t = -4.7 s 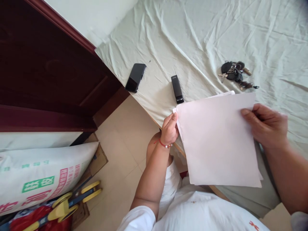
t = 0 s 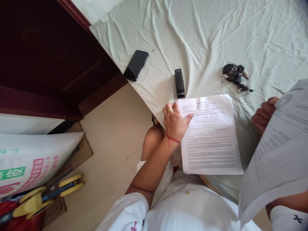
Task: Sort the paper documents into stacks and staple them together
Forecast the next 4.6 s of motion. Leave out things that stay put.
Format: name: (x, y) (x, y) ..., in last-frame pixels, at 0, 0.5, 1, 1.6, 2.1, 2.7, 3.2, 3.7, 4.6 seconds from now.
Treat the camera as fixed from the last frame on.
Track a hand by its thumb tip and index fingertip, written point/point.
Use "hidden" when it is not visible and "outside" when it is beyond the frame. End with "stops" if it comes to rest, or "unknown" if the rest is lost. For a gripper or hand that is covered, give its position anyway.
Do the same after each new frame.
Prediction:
stack of white printed documents: (209, 135) (208, 139) (205, 131) (184, 134) (182, 135) (200, 128) (210, 136) (187, 130) (182, 134)
white paper sheets with blank backs: (279, 151) (263, 142) (247, 134) (219, 133) (215, 132) (244, 123) (280, 132) (226, 123) (216, 132)
left hand: (192, 114)/(180, 103) (184, 109)/(183, 111) (175, 103)/(176, 106) (184, 109)/(184, 103) (185, 108)/(184, 105) (184, 106)/(184, 104) (189, 109)/(187, 105) (183, 106)/(187, 111) (183, 106)/(188, 109)

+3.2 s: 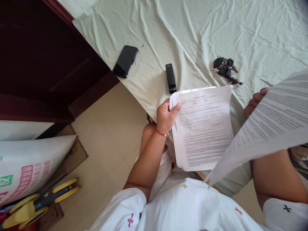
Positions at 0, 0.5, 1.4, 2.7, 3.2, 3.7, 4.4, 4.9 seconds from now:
stack of white printed documents: (202, 130) (180, 125) (175, 129) (177, 123) (205, 128) (204, 129) (206, 136) (202, 135)
white paper sheets with blank backs: (267, 122) (218, 116) (208, 125) (211, 123) hidden hidden hidden hidden
left hand: (181, 104)/(179, 100) (175, 101)/(179, 106) (175, 101)/(181, 104) (173, 100)/(180, 97) (173, 100)/(180, 100) (176, 102)/(182, 99) (181, 108)/(185, 102) (178, 108)/(182, 107)
right hand: (270, 91)/(269, 101) (243, 97)/(245, 95) (230, 103)/(228, 99) (234, 100)/(237, 95) (228, 103)/(229, 99) (226, 103)/(227, 99) (226, 109)/(224, 108) (228, 101)/(234, 85)

